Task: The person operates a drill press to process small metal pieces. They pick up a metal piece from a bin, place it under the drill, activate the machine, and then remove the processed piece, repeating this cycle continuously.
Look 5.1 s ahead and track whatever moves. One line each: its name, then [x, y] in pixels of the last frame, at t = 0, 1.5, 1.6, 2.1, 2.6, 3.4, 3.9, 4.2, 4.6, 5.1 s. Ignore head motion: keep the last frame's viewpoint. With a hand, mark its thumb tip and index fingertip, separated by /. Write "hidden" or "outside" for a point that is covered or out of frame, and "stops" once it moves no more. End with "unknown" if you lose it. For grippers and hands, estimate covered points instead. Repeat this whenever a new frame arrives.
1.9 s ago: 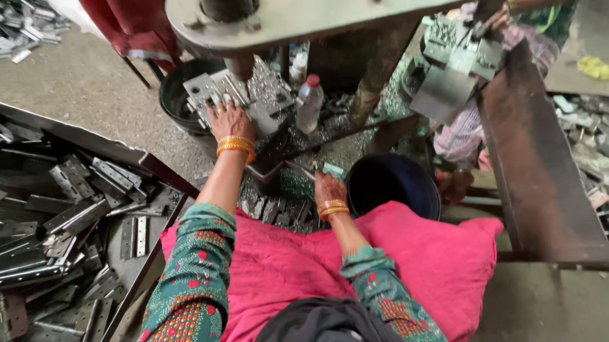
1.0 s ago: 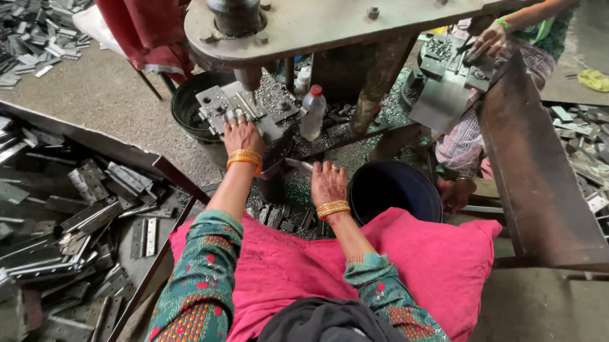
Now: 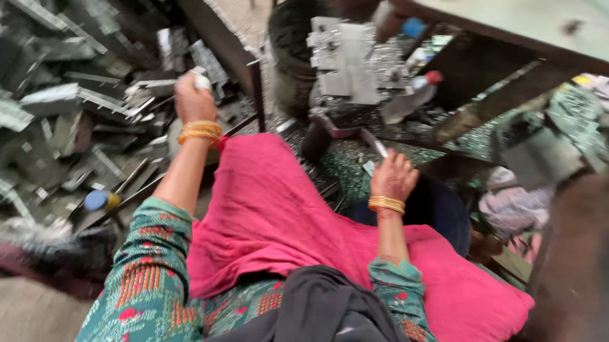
steel hinge: hidden [211, 115] [222, 101] [371, 78] [369, 74] [364, 69] [368, 63] [371, 61] [367, 52] [367, 49]
left hand: [200, 83]/[195, 73] [210, 119]/[201, 108] [223, 108]/[220, 96] [368, 100]/[369, 92] [364, 81]/[358, 71] [364, 80]/[359, 73] [353, 89]/[356, 74] [356, 87]/[363, 72] [355, 76]/[355, 66] [354, 77]/[353, 65]
right hand: [376, 166]/[393, 151] [384, 165]/[400, 153] [385, 163]/[399, 154] [387, 160]/[398, 148] [389, 166]/[396, 154] [393, 162]/[396, 156] [388, 163]/[391, 159] [383, 173]/[384, 167] [388, 166]/[390, 163] [388, 163]/[392, 159]

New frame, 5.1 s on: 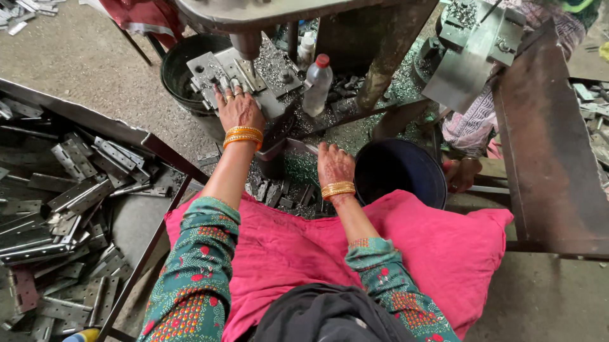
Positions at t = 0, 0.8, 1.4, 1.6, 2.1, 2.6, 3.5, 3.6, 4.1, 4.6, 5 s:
steel hinge: [246, 75] [240, 62] [237, 68] [244, 73] [257, 85] [258, 103] [261, 105] [264, 102] [258, 99] [256, 94] [256, 103]
left hand: [251, 103]/[245, 93] [247, 92]/[244, 86] [245, 96]/[242, 89] [252, 100]/[242, 91] [262, 93]/[251, 82] [258, 123]/[255, 120] [261, 112]/[254, 107] [269, 120]/[256, 111] [266, 108]/[255, 104] [263, 103]/[243, 81] [264, 116]/[248, 104]
right hand: [326, 158]/[328, 152] [327, 165]/[328, 160] [329, 174]/[328, 162] [325, 163]/[326, 158] [321, 160]/[322, 153] [324, 161]/[324, 152] [321, 163]/[324, 154] [319, 163]/[324, 152] [317, 163]/[324, 154] [326, 165]/[326, 154] [322, 163]/[323, 158]

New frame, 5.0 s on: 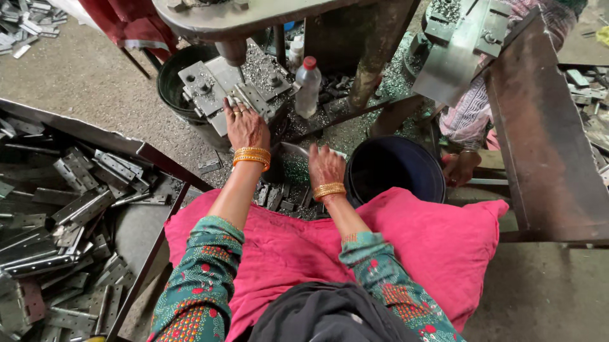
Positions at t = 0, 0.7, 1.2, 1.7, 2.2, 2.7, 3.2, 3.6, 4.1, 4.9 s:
steel hinge: [250, 100] [249, 95] [240, 82] [236, 78] [236, 76] [238, 80] [237, 76] [231, 63] [227, 71] [227, 71]
left hand: [258, 112]/[243, 101] [257, 112]/[249, 109] [248, 99]/[239, 93] [244, 97]/[237, 91] [245, 99]/[240, 90] [245, 104]/[241, 98] [243, 107]/[244, 105] [241, 91]/[238, 86] [245, 131]/[236, 105] [147, 224]/[137, 218]
right hand: [318, 157]/[319, 151] [325, 172]/[321, 150] [324, 164]/[320, 152] [323, 161]/[321, 151] [322, 159]/[323, 149] [324, 159]/[324, 150] [322, 159]/[324, 156] [324, 166]/[325, 162] [319, 160]/[320, 153] [312, 169]/[315, 151]

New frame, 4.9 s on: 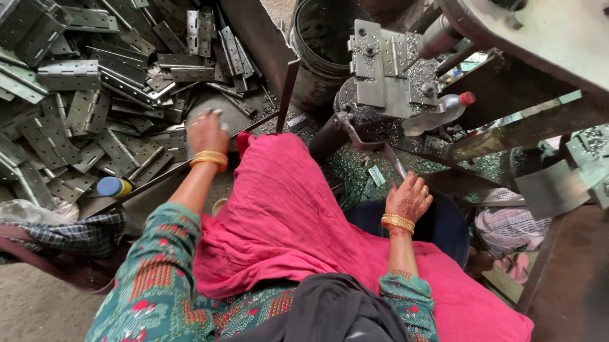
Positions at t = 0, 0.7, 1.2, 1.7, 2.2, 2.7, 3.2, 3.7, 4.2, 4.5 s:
bent metal drill press lever: [390, 155] [394, 156] [390, 155] [394, 158] [406, 148] [406, 148] [406, 148] [406, 148] [392, 152] [378, 159]
steel hinge: [240, 105] [213, 103] [214, 98] [222, 92] [347, 136] [396, 142] [385, 150] [401, 90] [391, 88] [390, 81]
left hand: [220, 122]/[216, 111] [223, 122]/[210, 118] [216, 114]/[210, 111] [223, 113]/[219, 106] [348, 155]/[347, 137] [382, 160]/[382, 149] [373, 151]/[371, 145] [389, 100]/[379, 101] [388, 99]/[380, 89] [383, 103]/[376, 96]
right hand: [393, 185]/[410, 173] [395, 187]/[413, 176] [395, 187]/[412, 175] [395, 189]/[413, 178] [378, 175]/[404, 154] [382, 177]/[403, 151] [386, 166]/[396, 148] [423, 172]/[432, 158] [412, 178]/[417, 171] [393, 192]/[395, 185]

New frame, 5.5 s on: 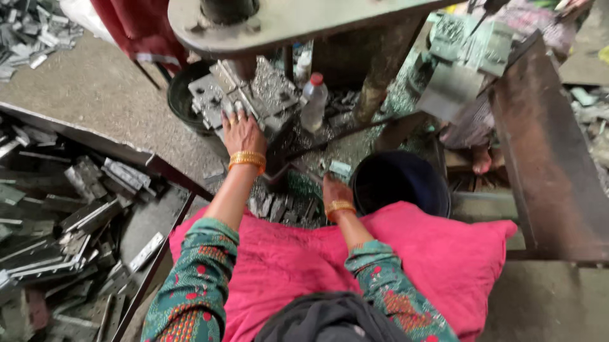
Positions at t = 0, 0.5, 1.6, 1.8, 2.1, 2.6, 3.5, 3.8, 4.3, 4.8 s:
steel hinge: [245, 102] [242, 95] [270, 149] [253, 116] [252, 116] [256, 124] [253, 116] [253, 118] [244, 104] [243, 100]
left hand: [252, 123]/[247, 114] [247, 117]/[245, 115] [261, 157]/[260, 147] [257, 126]/[259, 115] [267, 132]/[258, 123] [260, 139]/[247, 129] [252, 133]/[247, 126] [252, 135]/[251, 132] [248, 127]/[246, 121] [249, 133]/[246, 120]
right hand: [328, 183]/[328, 173] [326, 187]/[326, 181] [317, 181]/[318, 173] [314, 184]/[316, 178] [318, 172]/[317, 160] [319, 172]/[319, 165] [321, 174]/[323, 169] [324, 184]/[326, 181] [321, 178]/[322, 176] [322, 178]/[323, 176]

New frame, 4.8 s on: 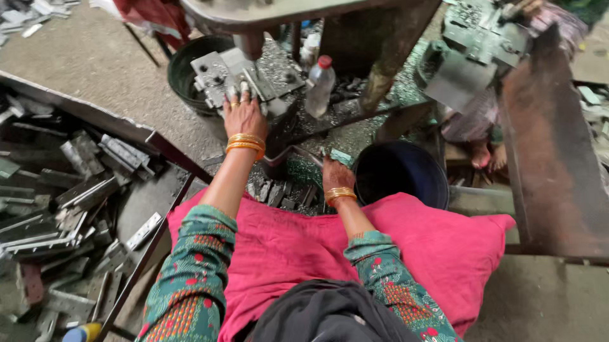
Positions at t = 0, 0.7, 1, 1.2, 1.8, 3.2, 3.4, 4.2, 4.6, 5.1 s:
bent metal drill press lever: [301, 151] [299, 163] [298, 161] [296, 160] [299, 160] [301, 155] [312, 157] [303, 152] [307, 153] [297, 150]
steel hinge: [144, 231] [144, 231] [144, 231] [144, 231] [144, 231] [144, 231] [144, 231] [144, 234] [161, 172] [317, 155]
left hand: [257, 119]/[254, 106] [255, 117]/[254, 104] [250, 106]/[249, 99] [250, 113]/[249, 104] [251, 110]/[249, 100] [258, 108]/[252, 95] [236, 135]/[231, 123] [160, 231]/[145, 227] [176, 176]/[169, 165] [311, 159]/[305, 148]
right hand: [326, 169]/[327, 167] [327, 175]/[327, 173] [326, 172]/[325, 167] [325, 171]/[325, 168] [327, 173]/[327, 168] [319, 178]/[325, 159] [327, 171]/[327, 158] [323, 175]/[326, 154] [322, 174]/[329, 154] [318, 178]/[321, 151]

